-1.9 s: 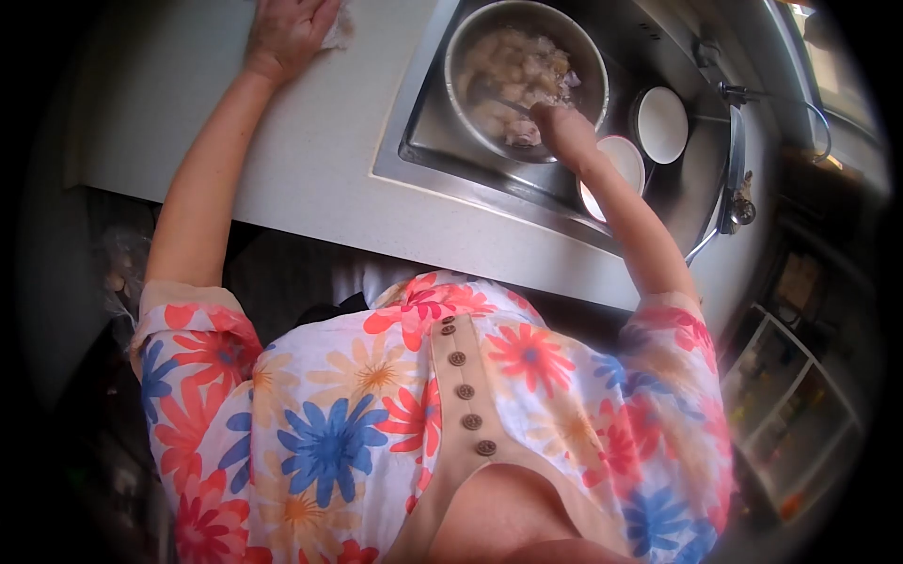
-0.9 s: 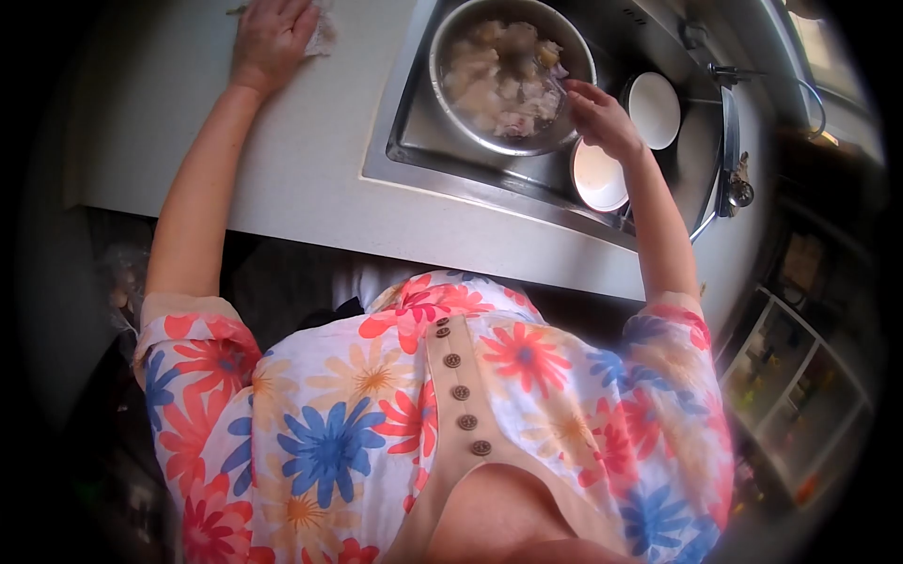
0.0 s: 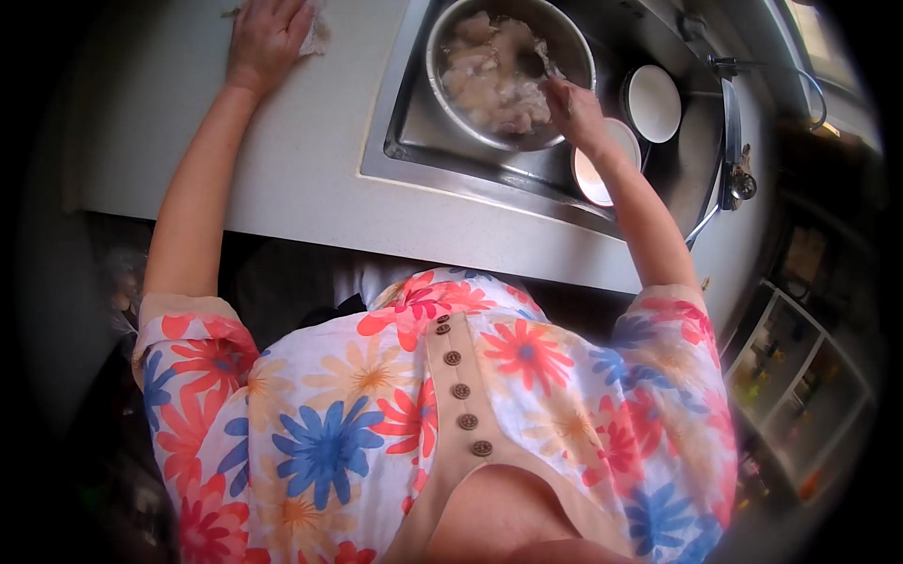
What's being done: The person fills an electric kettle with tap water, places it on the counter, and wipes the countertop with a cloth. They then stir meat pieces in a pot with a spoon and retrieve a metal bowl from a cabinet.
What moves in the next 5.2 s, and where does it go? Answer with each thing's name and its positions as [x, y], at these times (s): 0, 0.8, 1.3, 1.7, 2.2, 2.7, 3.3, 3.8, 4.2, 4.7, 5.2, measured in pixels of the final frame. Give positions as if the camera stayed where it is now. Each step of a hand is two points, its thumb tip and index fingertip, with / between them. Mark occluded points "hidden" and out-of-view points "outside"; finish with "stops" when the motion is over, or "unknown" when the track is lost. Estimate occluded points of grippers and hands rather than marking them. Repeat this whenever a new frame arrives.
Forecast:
metal ladle with dark handle: [547, 68] [563, 84] [544, 72] [507, 92] [514, 49] [509, 86] [544, 55] [513, 94] [564, 72] [557, 70] [538, 59]
right hand: [550, 94]/[545, 89] [549, 113]/[550, 97] [533, 64]/[537, 67] [512, 101]/[508, 93] [518, 78]/[517, 74] [523, 103]/[518, 99] [548, 63]/[542, 65] [524, 100]/[518, 97] [574, 67]/[566, 71] [564, 70]/[558, 72] [549, 80]/[545, 76]

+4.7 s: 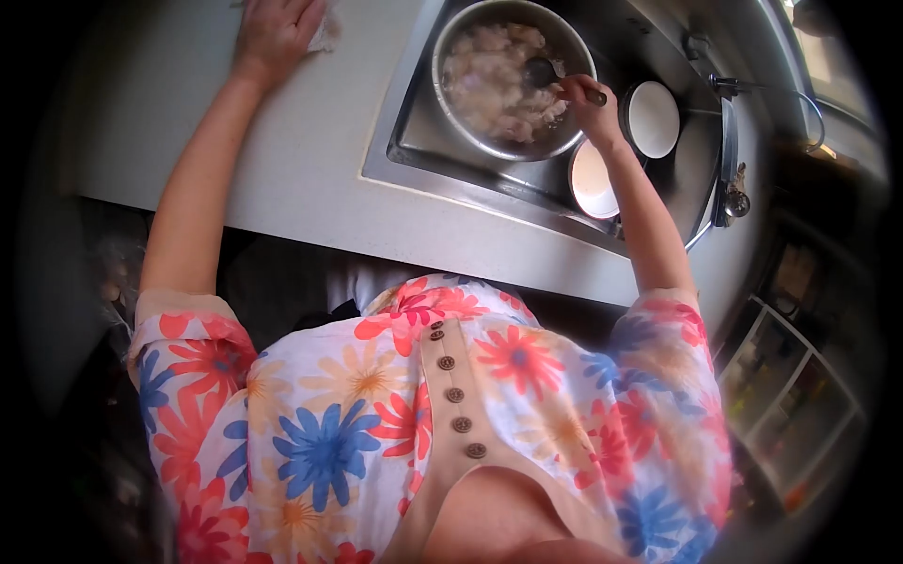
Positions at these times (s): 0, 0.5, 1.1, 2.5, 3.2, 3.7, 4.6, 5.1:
metal ladle with dark handle: [562, 82] [545, 69] [553, 49] [516, 60] [535, 93] [545, 87] [547, 76] [560, 85]
right hand: [569, 82]/[563, 83] [554, 91]/[551, 86] [561, 46]/[552, 50] [522, 64]/[517, 60] [542, 105]/[538, 102] [547, 100]/[544, 100] [553, 81]/[548, 80] [570, 92]/[566, 91]

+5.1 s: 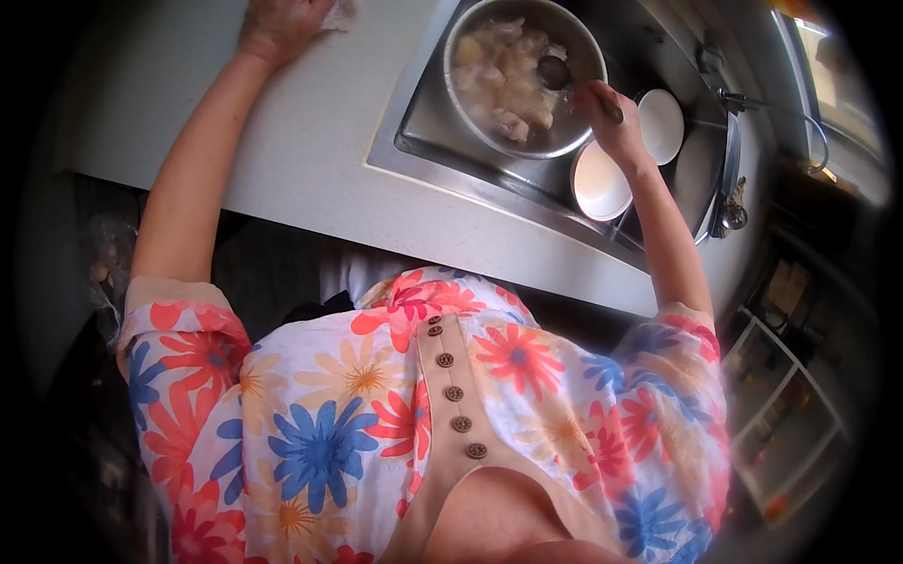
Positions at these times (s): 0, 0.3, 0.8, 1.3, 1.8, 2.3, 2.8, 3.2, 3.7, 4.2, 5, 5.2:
metal ladle with dark handle: [573, 86] [566, 104] [571, 67] [556, 94] [577, 96] [550, 67] [550, 90] [523, 86] [532, 90] [559, 76] [536, 91] [553, 64]
right hand: [582, 94]/[578, 92] [561, 102]/[556, 105] [568, 70]/[568, 66] [577, 122]/[562, 113] [600, 128]/[591, 118] [575, 99]/[570, 89] [577, 120]/[569, 108] [545, 110]/[539, 100] [557, 113]/[552, 103] [580, 101]/[574, 93] [559, 110]/[554, 106] [572, 93]/[565, 88]

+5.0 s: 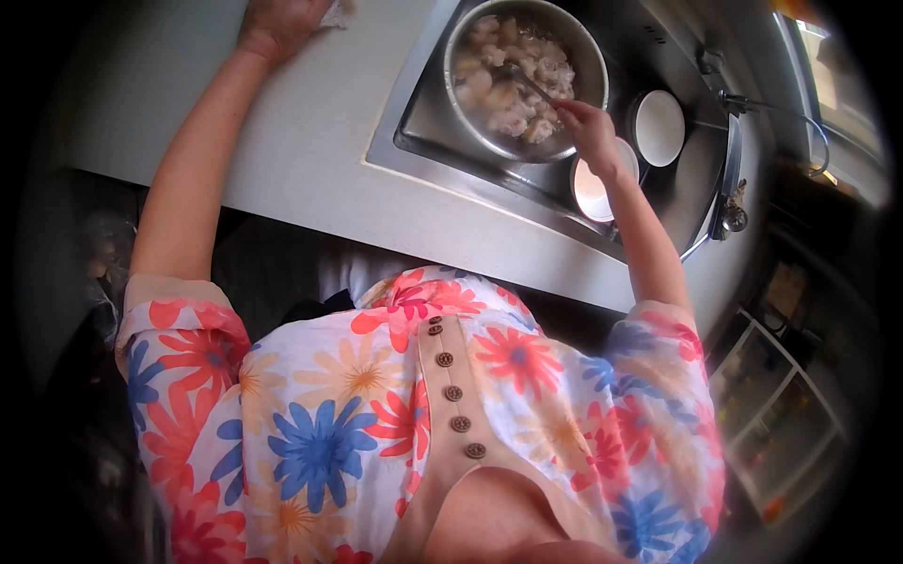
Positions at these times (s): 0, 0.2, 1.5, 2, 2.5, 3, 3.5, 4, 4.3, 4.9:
metal ladle with dark handle: [536, 90] [553, 64] [537, 81] [576, 87] [565, 79] [578, 66] [579, 127] [536, 91] [563, 106] [588, 104]
right hand: [560, 110]/[555, 106] [572, 93]/[565, 87] [558, 107]/[554, 99] [595, 107]/[586, 101] [589, 106]/[579, 100] [600, 96]/[589, 89] [600, 149]/[590, 145] [562, 122]/[554, 121] [595, 138]/[588, 129] [610, 135]/[602, 129]

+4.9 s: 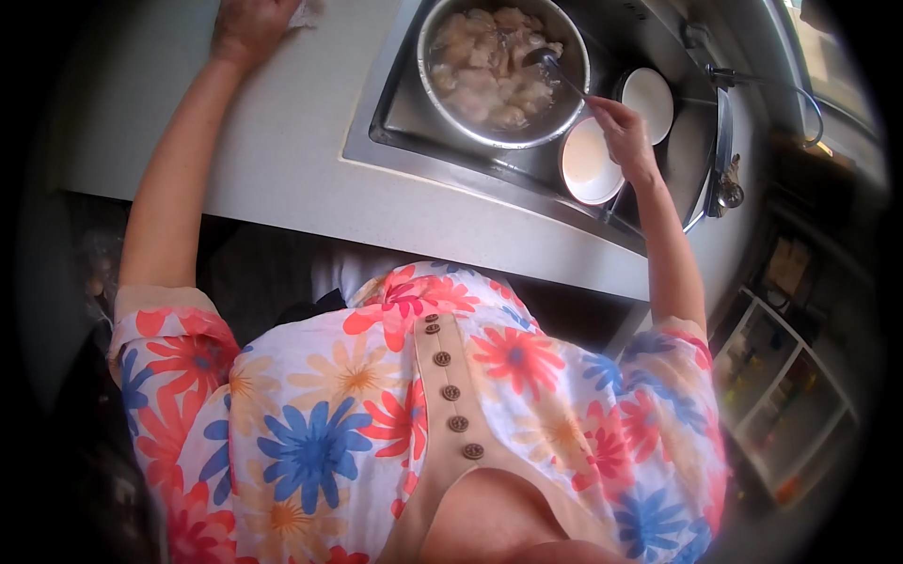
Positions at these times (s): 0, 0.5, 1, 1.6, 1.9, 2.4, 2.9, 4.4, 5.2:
metal ladle with dark handle: [569, 85] [538, 70] [552, 55] [542, 87] [538, 72] [553, 77] [565, 109] [550, 91] [537, 58]
right hand: [594, 115]/[586, 110] [561, 92]/[555, 88] [575, 76]/[567, 71] [573, 118]/[564, 110] [567, 101]/[558, 98] [583, 102]/[574, 99] [592, 128]/[585, 125] [576, 112]/[570, 106] [573, 71]/[569, 65]

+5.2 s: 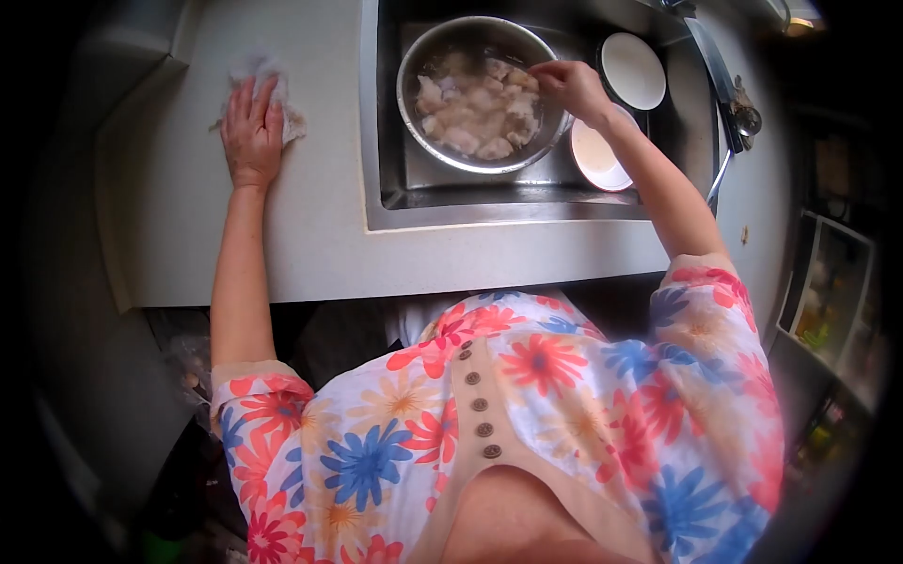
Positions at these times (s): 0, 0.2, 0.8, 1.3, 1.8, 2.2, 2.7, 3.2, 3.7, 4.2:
metal ladle with dark handle: [508, 76] [499, 82] [478, 73] [497, 80] [520, 102] [510, 62] [292, 54] [287, 86] [294, 93] [294, 93]
left hand: [276, 104]/[273, 79] [275, 103]/[274, 78] [276, 103]/[275, 78] [276, 104]/[272, 78] [279, 108]/[274, 82] [281, 109]/[273, 83] [281, 107]/[274, 81] [280, 104]/[274, 80] [283, 107]/[279, 80] [323, 138]/[317, 109]
right hand: [536, 76]/[531, 72] [518, 93]/[511, 89] [503, 88]/[495, 84] [528, 99]/[520, 94] [544, 123]/[540, 118] [538, 102]/[527, 92] [299, 117]/[298, 91] [306, 166]/[301, 126] [553, 328]/[549, 312] [646, 342]/[648, 339]

